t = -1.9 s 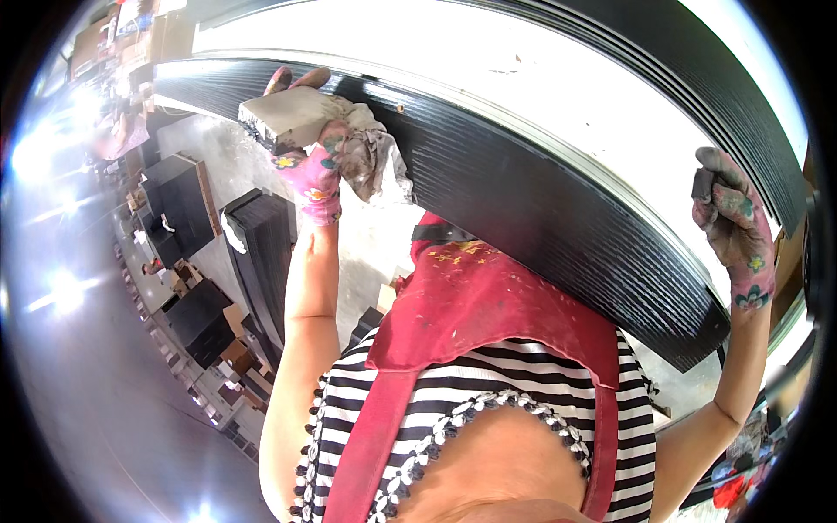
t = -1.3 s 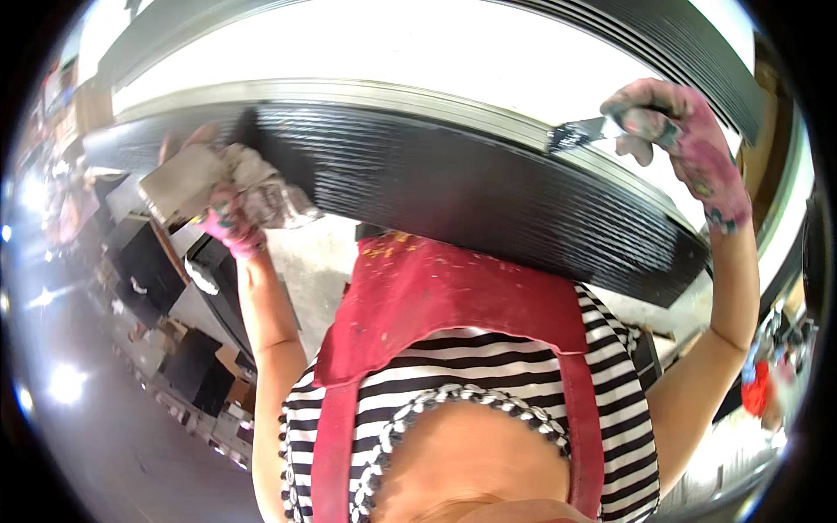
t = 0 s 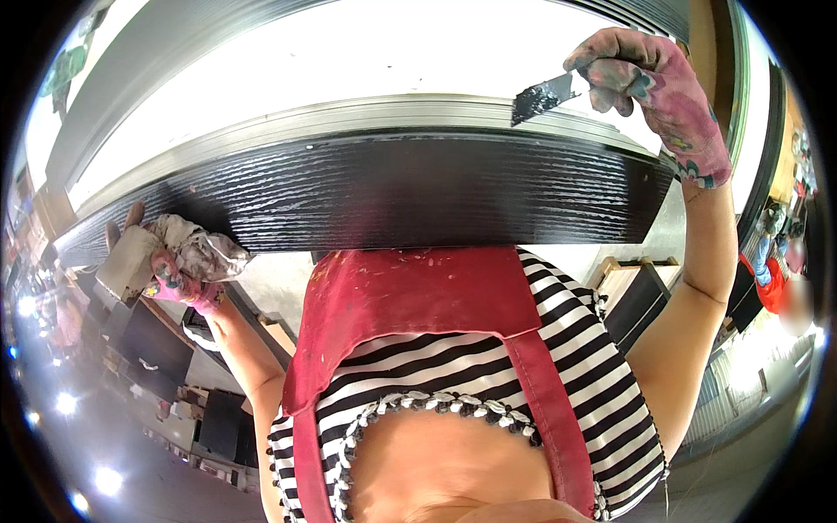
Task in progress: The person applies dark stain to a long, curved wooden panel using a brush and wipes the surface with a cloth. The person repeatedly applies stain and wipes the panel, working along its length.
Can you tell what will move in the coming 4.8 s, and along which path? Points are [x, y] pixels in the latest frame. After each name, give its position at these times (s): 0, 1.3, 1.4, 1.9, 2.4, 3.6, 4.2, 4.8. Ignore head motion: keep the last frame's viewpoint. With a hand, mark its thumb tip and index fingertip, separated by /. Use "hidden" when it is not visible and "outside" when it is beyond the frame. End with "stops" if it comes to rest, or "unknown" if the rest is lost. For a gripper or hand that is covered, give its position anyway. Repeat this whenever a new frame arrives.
long black wooden panel: [340, 196] [333, 192] [333, 192] [337, 188] [335, 187] [327, 187] stops
small black-stained blade applicator: [549, 95] [567, 107] [565, 112] [582, 121] [588, 117] [621, 134] [638, 137] [643, 141]
stained gray cloth: [203, 250] [201, 248] [201, 247] [198, 247] [197, 249] [187, 251] stops
left hand: [135, 240]/[125, 218] [145, 231]/[123, 214] [139, 227]/[124, 210] [128, 239]/[129, 201] [133, 249]/[115, 223] [126, 245]/[117, 219] [134, 254]/[127, 224] [130, 260]/[125, 223]
right hand: [589, 65]/[577, 69] [599, 88]/[588, 84] [597, 89]/[586, 86] [615, 100]/[604, 94] [618, 95]/[605, 89] [686, 159]/[641, 110] [696, 161]/[658, 117] [704, 180]/[656, 119]

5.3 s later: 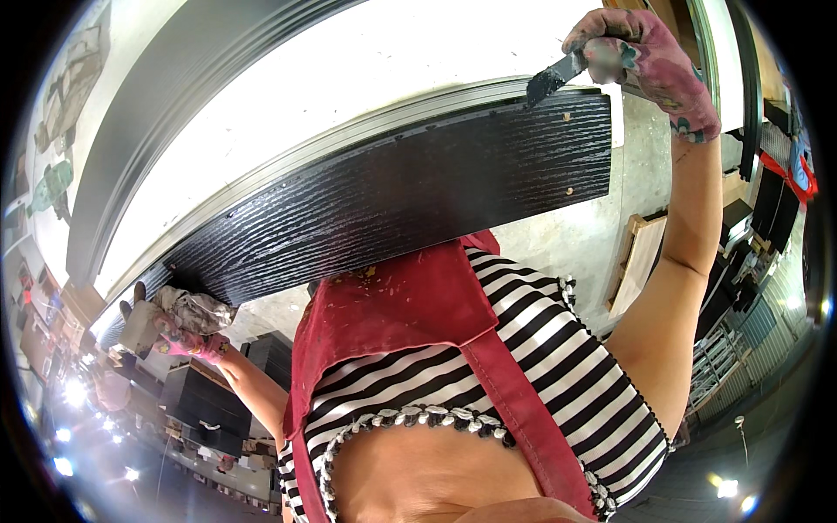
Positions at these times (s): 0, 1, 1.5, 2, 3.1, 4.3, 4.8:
long black wooden panel: [307, 222] [305, 220] [298, 221] [298, 215] [305, 226] [306, 224] [276, 237]
small black-stained blade applicator: [557, 76] [556, 75] [609, 28] [609, 48] [547, 73] [555, 72] [572, 74]
left hand: [151, 325]/[151, 292] [149, 324]/[140, 297] [154, 322]/[146, 291] [154, 327]/[148, 295] [149, 326]/[144, 299] [157, 324]/[152, 302] [154, 314]/[131, 304]
right hand: [593, 54]/[569, 43] [632, 68]/[569, 40] [645, 40]/[626, 21] [648, 54]/[622, 33] [618, 47]/[547, 20] [579, 46]/[561, 32] [589, 37]/[583, 37]

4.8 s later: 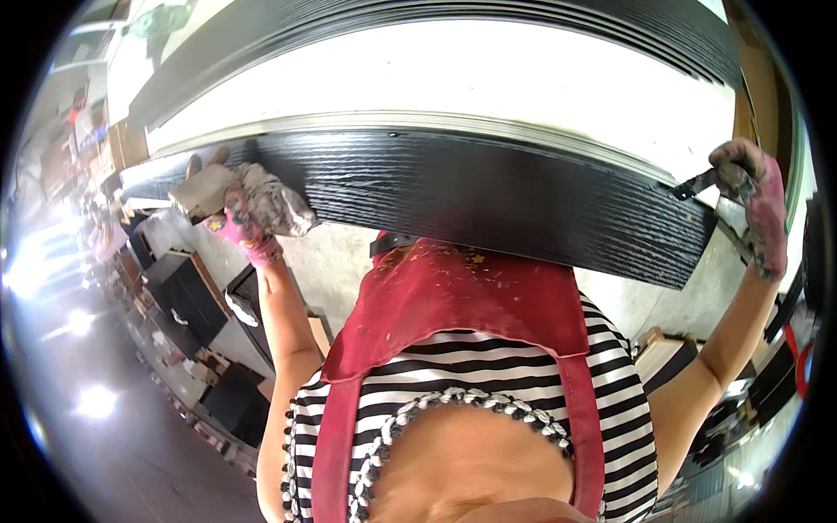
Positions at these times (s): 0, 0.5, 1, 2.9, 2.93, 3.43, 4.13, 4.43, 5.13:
long black wooden panel: [379, 180] [345, 165] [348, 157] [389, 141] stops
small black-stained blade applicator: [697, 184] [708, 180] [674, 137] [628, 76] [629, 78] [724, 148] [780, 218] [769, 196] [760, 207]
stained gray cloth: [277, 203] [277, 207] [274, 215] [235, 209] [231, 211] [211, 194] [250, 144] [279, 139] [625, 173]
gray sanding block: [203, 192] [208, 212] [218, 217] [274, 212] [266, 207] [203, 122] [193, 105] [237, 67] [689, 102]
left hand: [218, 184]/[195, 163] [235, 208]/[195, 171] [246, 234]/[209, 169] [306, 236]/[249, 170] [296, 236]/[247, 167] [223, 151]/[195, 106] [219, 107]/[193, 86] [262, 87]/[239, 55] [658, 127]/[679, 60]
right hand: [723, 163]/[717, 160] [735, 162]/[729, 159] [698, 110]/[692, 102] [648, 62]/[643, 50] [651, 64]/[646, 50] [631, 91]/[626, 63] [773, 241]/[771, 232] [763, 234]/[765, 224] [760, 232]/[764, 225]

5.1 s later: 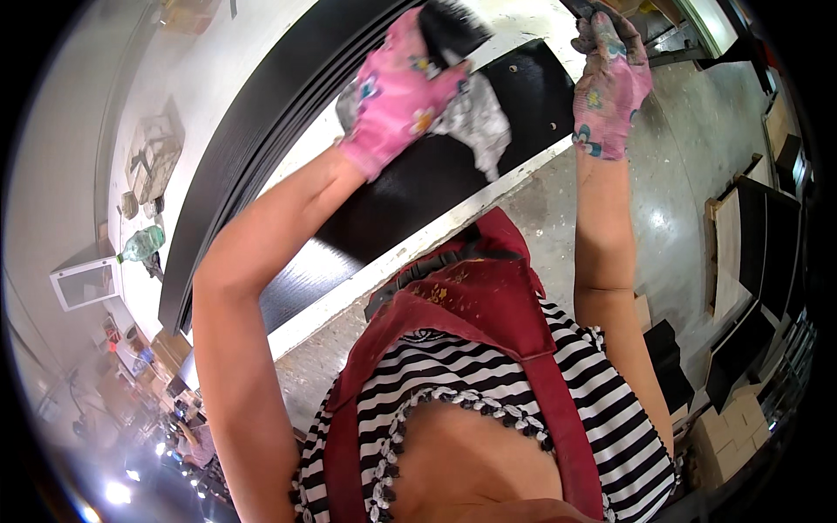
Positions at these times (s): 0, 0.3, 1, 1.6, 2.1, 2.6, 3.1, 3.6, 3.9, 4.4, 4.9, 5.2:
small black-stained blade applicator: [579, 8] [610, 6] outside outside outside outside outside outside outside [609, 7] [689, 42] [701, 72]
stained gray cloth: [476, 120] [554, 65] [396, 177] [517, 105] [261, 288] [379, 197] [241, 305] [393, 185] [526, 90] outside [388, 121] [320, 203]
gray sanding block: [452, 29] [552, 1] [367, 101] [512, 25] [218, 278] [350, 129] [205, 301] [373, 120] [523, 19] [420, 13] [301, 32] [221, 151]
left hand: [457, 68]/[417, 17] [538, 16]/outside [385, 125]/[353, 70] [479, 54]/[462, 22] [246, 263]/[204, 244] [348, 160]/[309, 115] [221, 299]/[188, 293] [368, 140]/[340, 82] [504, 47]/outside outside [343, 49]/[317, 26] [281, 148]/[241, 126]
right hand: [602, 21]/[601, 12] [625, 33]/[635, 27] [621, 20]/[629, 16] [630, 15]/[637, 5] [625, 10]/[631, 1] [623, 8]/outside [623, 5]/outside [617, 10]/outside [623, 15]/[632, 9] [639, 19]/[638, 10] [694, 77]/[699, 67] [704, 110]/[703, 99]

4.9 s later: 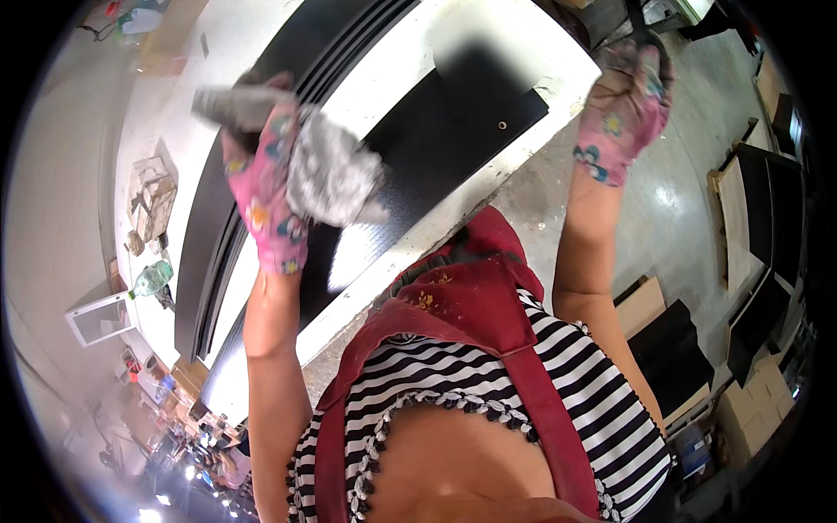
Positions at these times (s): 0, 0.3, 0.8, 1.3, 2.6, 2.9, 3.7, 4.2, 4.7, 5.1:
small black-stained blade applicator: [637, 20] [658, 51] outside [350, 37] [242, 141] [280, 358] [263, 381] stops
stained gray cloth: [333, 170] [291, 248] [395, 245] [334, 220] [221, 349] [225, 366] [220, 380] stops
gray sanding block: [242, 105] [200, 215] [321, 190] [245, 190] hidden hidden hidden hidden hidden hidden
left hand: [279, 115]/[258, 91] [248, 207]/[215, 189] [343, 241]/[300, 198] [298, 209]/[248, 202] [196, 354]/[182, 354] [186, 365]/[181, 361] stops
right hand: [647, 59]/[653, 46] [666, 93]/[664, 81] [550, 42]/[532, 34] [381, 42]/[371, 45] [283, 161]/[279, 164] [286, 368]/[284, 357] [266, 391]/[273, 382] stops

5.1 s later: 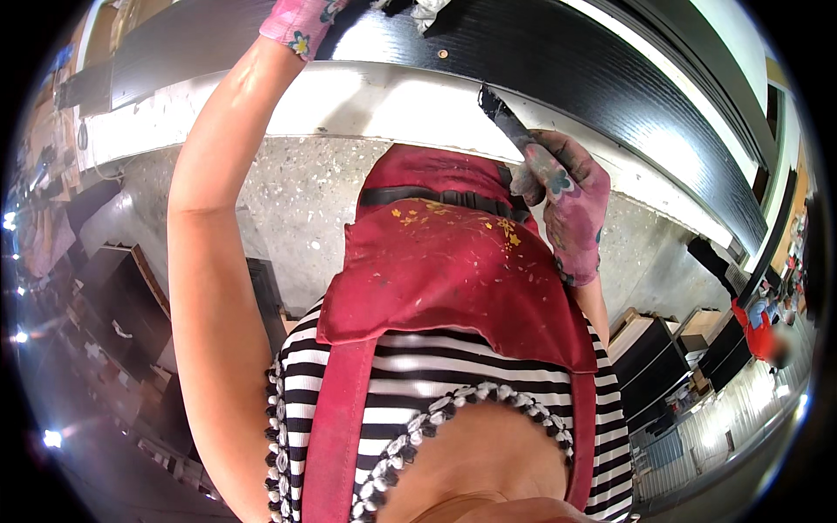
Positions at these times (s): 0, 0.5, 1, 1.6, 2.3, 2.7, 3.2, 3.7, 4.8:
small black-stained blade applicator: [506, 120] [530, 126] [529, 129] [531, 130] [537, 131] [544, 125] [563, 141] [549, 143] [580, 136]
stained gray cloth: [424, 12] [411, 7] [406, 5] [405, 7] [397, 1] outside outside outside outside
right hand: [531, 143]/[522, 136] [559, 153]/[545, 144] [549, 155]/[542, 141] [555, 154]/[546, 144] [560, 161]/[552, 143] [565, 160]/[556, 144] [585, 166]/[574, 156] [580, 167]/[570, 157] [595, 160]/[583, 151]

